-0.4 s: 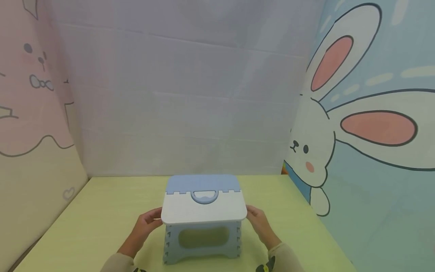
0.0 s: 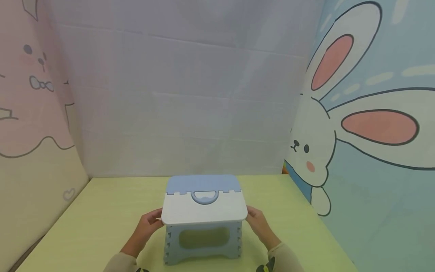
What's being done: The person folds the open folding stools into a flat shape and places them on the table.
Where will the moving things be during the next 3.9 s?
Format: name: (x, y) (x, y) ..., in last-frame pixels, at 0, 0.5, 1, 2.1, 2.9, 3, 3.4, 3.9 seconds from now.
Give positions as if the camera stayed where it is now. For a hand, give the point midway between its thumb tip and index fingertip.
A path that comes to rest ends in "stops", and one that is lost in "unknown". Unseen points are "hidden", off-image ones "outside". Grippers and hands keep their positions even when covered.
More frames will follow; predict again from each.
left hand: (165, 215) (168, 215) (172, 218) (175, 219) stops
right hand: (239, 209) (237, 211) (233, 212) stops

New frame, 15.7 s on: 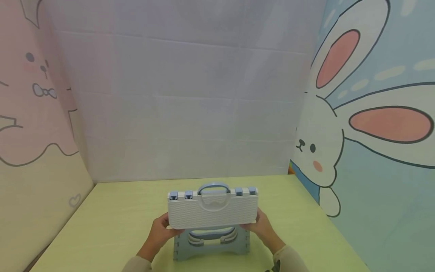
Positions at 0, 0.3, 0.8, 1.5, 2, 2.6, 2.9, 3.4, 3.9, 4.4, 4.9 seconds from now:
left hand: (181, 220) (181, 221) (181, 220) (181, 220) (181, 223) (180, 223) (180, 223) (181, 224) (181, 226) (181, 230) (182, 231)

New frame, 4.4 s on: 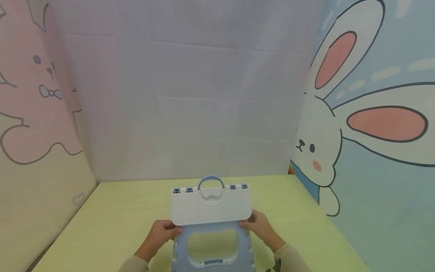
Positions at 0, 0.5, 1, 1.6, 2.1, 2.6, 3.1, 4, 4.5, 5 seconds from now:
blue and white folding stool: (212, 227) (212, 228) (213, 230) (213, 232) (213, 232) (211, 233) (211, 233) (211, 238) (211, 240) (211, 242)
left hand: (181, 229) (181, 230) (181, 232) (182, 235) (183, 236) (182, 236) (181, 238) (181, 244) (181, 246) (179, 249)
right hand: (238, 218) (238, 220) (239, 222) (239, 226) (238, 227) (238, 229) (237, 230) (238, 236) (237, 239) (238, 242)

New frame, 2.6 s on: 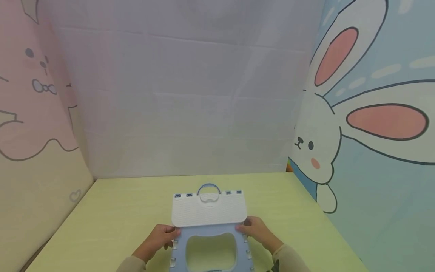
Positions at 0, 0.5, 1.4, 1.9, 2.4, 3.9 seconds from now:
blue and white folding stool: (210, 230) (210, 231) (210, 236) (210, 238) (209, 240) hidden
left hand: (180, 234) (180, 235) (179, 241) (179, 244) (177, 247) unknown
right hand: (236, 227) (236, 228) (236, 234) (236, 237) (237, 240) unknown

